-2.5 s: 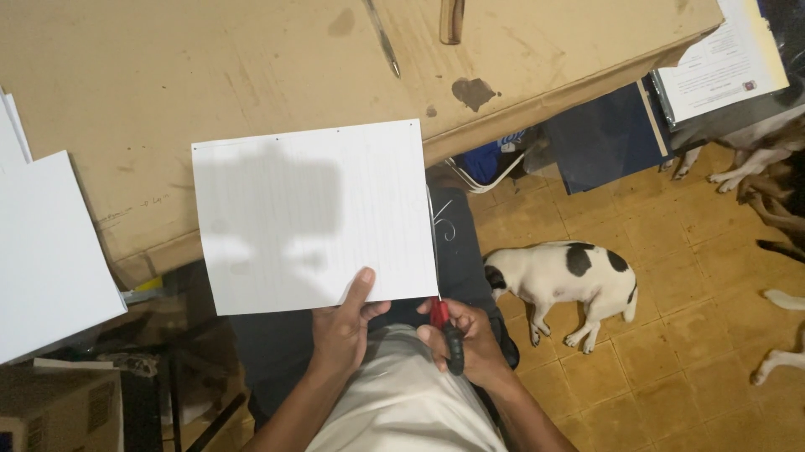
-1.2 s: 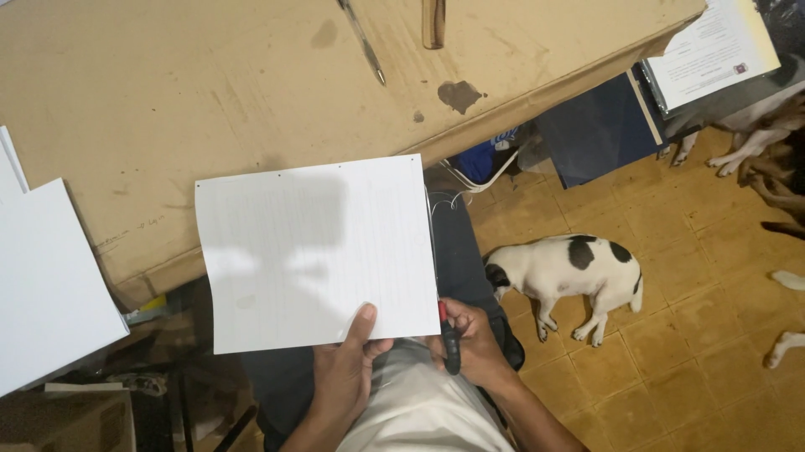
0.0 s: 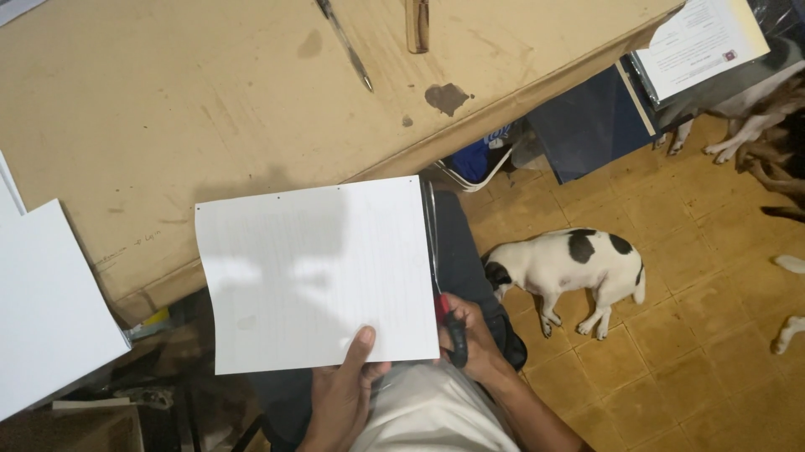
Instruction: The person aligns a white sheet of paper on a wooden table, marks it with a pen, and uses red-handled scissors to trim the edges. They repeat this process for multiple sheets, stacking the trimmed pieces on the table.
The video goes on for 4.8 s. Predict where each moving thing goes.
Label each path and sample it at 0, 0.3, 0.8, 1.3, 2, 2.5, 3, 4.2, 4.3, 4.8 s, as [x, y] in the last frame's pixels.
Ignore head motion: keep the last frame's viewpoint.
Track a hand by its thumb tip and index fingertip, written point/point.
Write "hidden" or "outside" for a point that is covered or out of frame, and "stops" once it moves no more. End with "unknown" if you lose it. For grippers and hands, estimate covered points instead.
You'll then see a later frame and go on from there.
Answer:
white paper stack with pen mark: [317, 276] [305, 279] [137, 237] [142, 210] [178, 208] [116, 243] outside [8, 173] [21, 169] [3, 174]
red-handled scissors: [440, 296] [435, 276] [551, 29] outside [442, 27] stops
left hand: [370, 329]/[345, 303] [359, 332]/[351, 319] [133, 338]/[108, 282] [248, 244]/[252, 243] [275, 282]/[213, 250] [274, 294]/[226, 282] [236, 264]/[208, 260] [228, 251]/[209, 244] [232, 251]/[212, 245] [218, 244]/[211, 252]
right hand: [436, 319]/[421, 323] [416, 301]/[415, 287] [534, 63]/[573, 39] [533, 15]/[544, 5] [379, 206]/[375, 185] [394, 178]/[398, 202] [342, 104]/[362, 132] [374, 123]/[374, 100] [374, 124]/[376, 100] [383, 115]/[388, 98]

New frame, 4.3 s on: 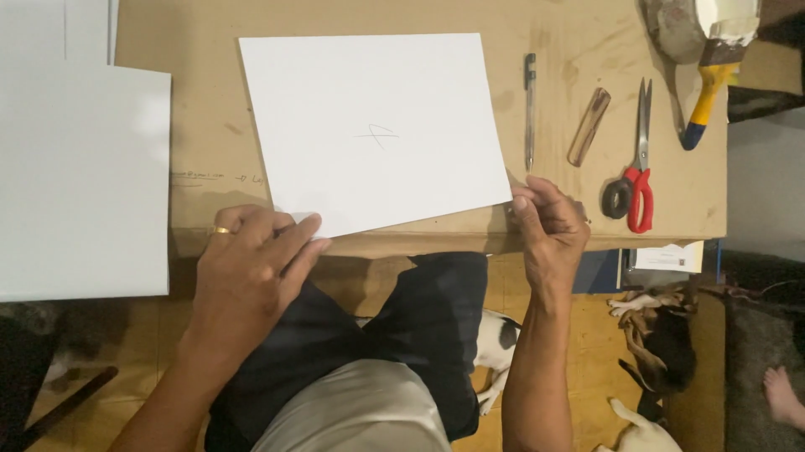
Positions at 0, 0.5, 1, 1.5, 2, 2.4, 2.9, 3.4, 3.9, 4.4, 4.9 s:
white paper stack with pen mark: [375, 131] [371, 133] [373, 142] [278, 307] [400, 117] [367, 148] [169, 318] [169, 318] [169, 318] hidden hidden
blank white paper sheet: [78, 183] [78, 183] [78, 183] [78, 183] [78, 183] outside outside [344, 84] [476, 66] [440, 88] [443, 89]
left hand: [322, 239]/[314, 226] [321, 228]/[309, 232] [360, 256]/[363, 144] [346, 223]/[357, 198] unknown
right hand: [519, 200]/[529, 180] [527, 196]/[533, 182] [531, 189]/[524, 178] [496, 218]/[529, 169] [545, 90]/[570, 106] [476, 85]/[487, 71] [402, 160]/[422, 127] [451, 204]/[463, 239] [519, 146]/[527, 133] [493, 141]/[505, 140] [488, 145]/[497, 142]

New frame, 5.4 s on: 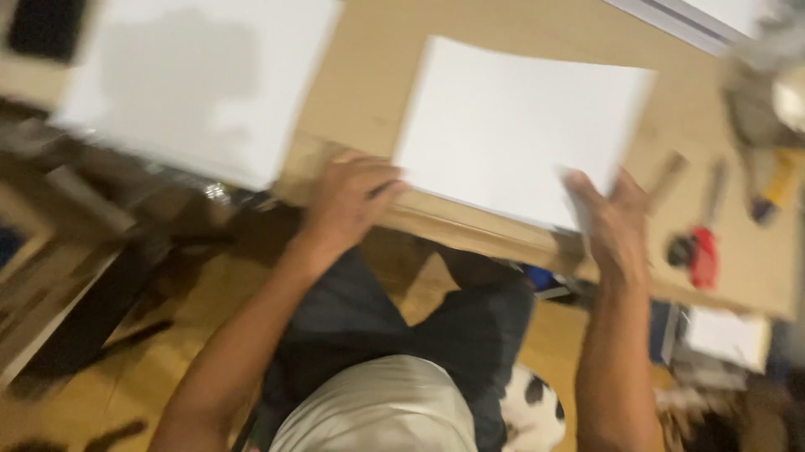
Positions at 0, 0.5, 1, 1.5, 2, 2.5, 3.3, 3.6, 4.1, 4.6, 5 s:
blank white paper sheet: [518, 136] [505, 134] [498, 133] [499, 134] [500, 137] [497, 138] [497, 138] [497, 138] [497, 138] [492, 136] [486, 143]
left hand: [407, 186]/[408, 180] [413, 185]/[406, 175] [408, 184]/[404, 174] [408, 185]/[406, 175] [409, 188]/[407, 178] [471, 213]/[484, 207] [395, 190]/[399, 191] [398, 194]/[405, 191] [404, 194]/[408, 189] [503, 115]/[505, 89] [509, 96]/[504, 66]
right hand: [572, 173]/[584, 160] [574, 189]/[591, 175] [572, 199]/[593, 181] [567, 232]/[567, 225] [569, 232]/[569, 231] [570, 239]/[567, 233] [553, 241]/[551, 232] [430, 216]/[418, 202] [574, 247]/[565, 238] [647, 179]/[671, 167] [642, 182]/[655, 157]

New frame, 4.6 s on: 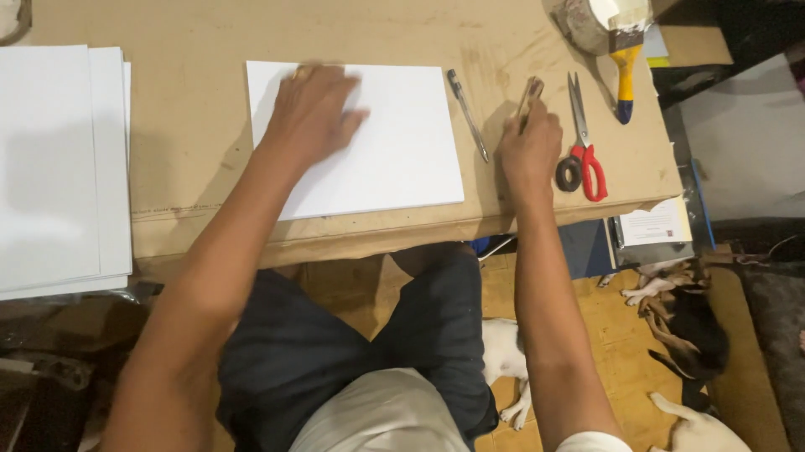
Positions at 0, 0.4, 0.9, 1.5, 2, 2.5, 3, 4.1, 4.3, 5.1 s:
blank white paper sheet: [356, 138] [353, 147] [340, 149] stops
brown comb: [527, 105] [518, 118] [511, 109] [405, 208] [307, 238] [306, 253] [452, 215] [271, 261] [296, 238] [513, 166]
clear ballpoint pen: [468, 114] [468, 114] [485, 70] [510, 70] stops
left hand: [360, 114]/[351, 89] [358, 94]/[342, 67] [332, 186]/[328, 140] [292, 238]/[287, 156] [286, 247]/[286, 159] [277, 270]/[286, 159] [293, 249]/[282, 164] [281, 259]/[279, 158] [280, 265]/[275, 157] [285, 243]/[281, 227]
right hand: [515, 123]/[530, 104] [508, 129]/[513, 101] [492, 146]/[500, 100] [419, 254]/[402, 197] [331, 277]/[317, 225] [318, 293]/[306, 246] [449, 237]/[453, 197] [303, 299]/[289, 243] [318, 279]/[303, 232] [518, 180]/[521, 160]

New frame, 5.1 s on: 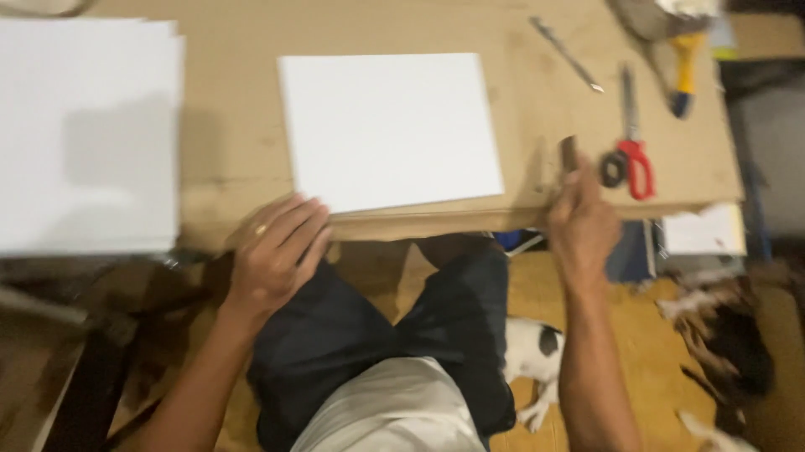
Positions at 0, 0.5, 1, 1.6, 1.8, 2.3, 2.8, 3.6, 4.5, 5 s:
white paper stack with pen mark: hidden hidden hidden hidden hidden hidden [400, 154] [370, 162] [378, 189] [368, 197]
blank white paper sheet: [390, 129] [390, 129] [390, 129] [379, 151] [380, 156] [363, 134] hidden hidden hidden hidden
red-handled scissors: [630, 143] [630, 143] [630, 143] [630, 143] [648, 153] [636, 187] [557, 282] [489, 345] [483, 342] [500, 338]
left hand: [330, 230]/[328, 214] [316, 229]/[315, 220] [315, 228]/[316, 220] [298, 184]/[259, 146] [357, 245]/[321, 165] [412, 202]/[438, 178] [315, 4]/[322, 36] [407, 250]/[405, 241] [417, 274]/[408, 261] [249, 240]/[250, 228]
right hand: [571, 181]/[575, 161] [336, 231]/[322, 218] [489, 214]/[482, 202] [486, 227]/[485, 211] [627, 192]/[613, 196] [606, 214]/[620, 214] [527, 297]/[527, 294] [456, 360]/[460, 365] [450, 354]/[455, 362] [466, 350]/[467, 359]

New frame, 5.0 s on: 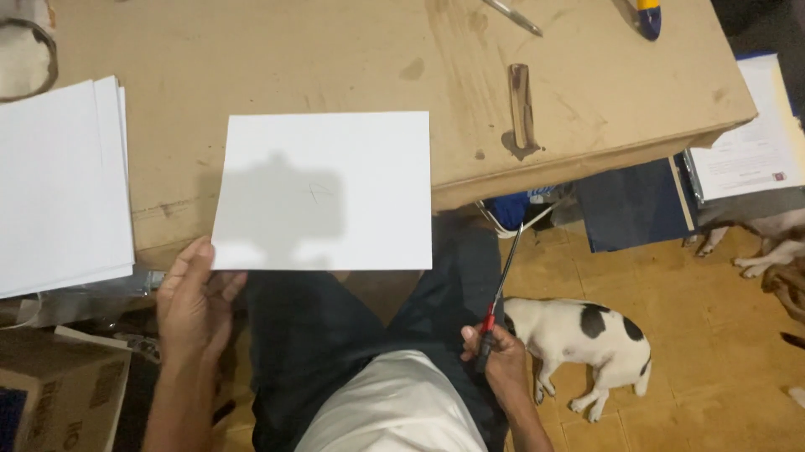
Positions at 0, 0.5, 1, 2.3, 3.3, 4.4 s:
white paper stack with pen mark: [324, 192] [346, 184] [352, 188] [354, 193] [359, 245] [360, 263]
red-handled scissors: [492, 314] [476, 330] [456, 323] [453, 329] [461, 338] [459, 328]
left hand: [209, 248]/[217, 238] [419, 244]/[416, 242] [434, 261]/[425, 250] [438, 265]/[429, 257] [403, 302]/[384, 280] [397, 321]/[378, 294]
right hand: [466, 331]/[470, 340] [451, 353]/[456, 355] [454, 364]/[436, 364] [432, 360]/[444, 377] [438, 360]/[446, 378] [435, 359]/[432, 350]

